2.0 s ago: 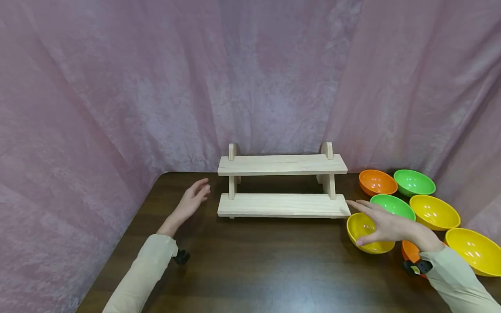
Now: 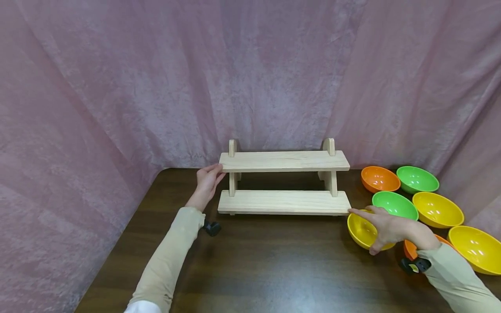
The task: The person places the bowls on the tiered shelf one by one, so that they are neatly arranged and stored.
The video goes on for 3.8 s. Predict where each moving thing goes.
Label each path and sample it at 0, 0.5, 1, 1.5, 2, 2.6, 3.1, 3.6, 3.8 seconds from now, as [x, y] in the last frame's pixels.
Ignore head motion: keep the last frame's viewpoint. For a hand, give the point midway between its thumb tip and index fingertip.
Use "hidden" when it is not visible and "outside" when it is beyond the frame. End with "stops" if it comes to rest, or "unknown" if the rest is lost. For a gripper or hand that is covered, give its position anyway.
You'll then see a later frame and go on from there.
small yellow bowl: [370, 230] [369, 223] [367, 216] [363, 207] [358, 201] [355, 192] [350, 184] [347, 175] [345, 171]
right hand: [356, 231] [353, 222] [350, 214] [347, 208] [343, 203] [342, 194] [339, 186] [336, 176] [334, 172]

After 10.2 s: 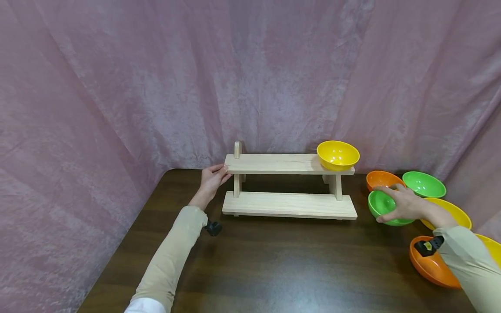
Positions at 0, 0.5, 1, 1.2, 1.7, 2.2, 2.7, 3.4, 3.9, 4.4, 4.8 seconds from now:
small green bowl: [390, 208] [385, 206] [381, 203] [380, 204] [376, 202] [369, 199] [362, 196] [354, 194] [347, 193] [334, 189] [324, 186]
right hand: [371, 203] [365, 203] [361, 200] [361, 201] [357, 199] [351, 197] [344, 195] [337, 194] [329, 193] [318, 191] [309, 187]

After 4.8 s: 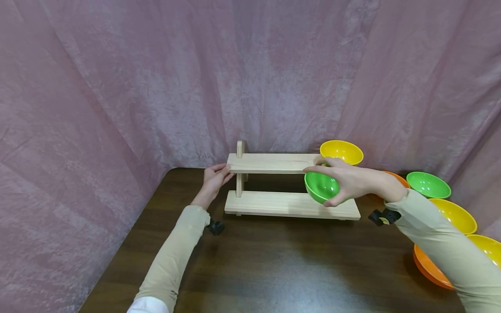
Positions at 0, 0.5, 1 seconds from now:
small green bowl: [326, 186] [318, 179] [313, 174]
right hand: [311, 188] [304, 179] [299, 174]

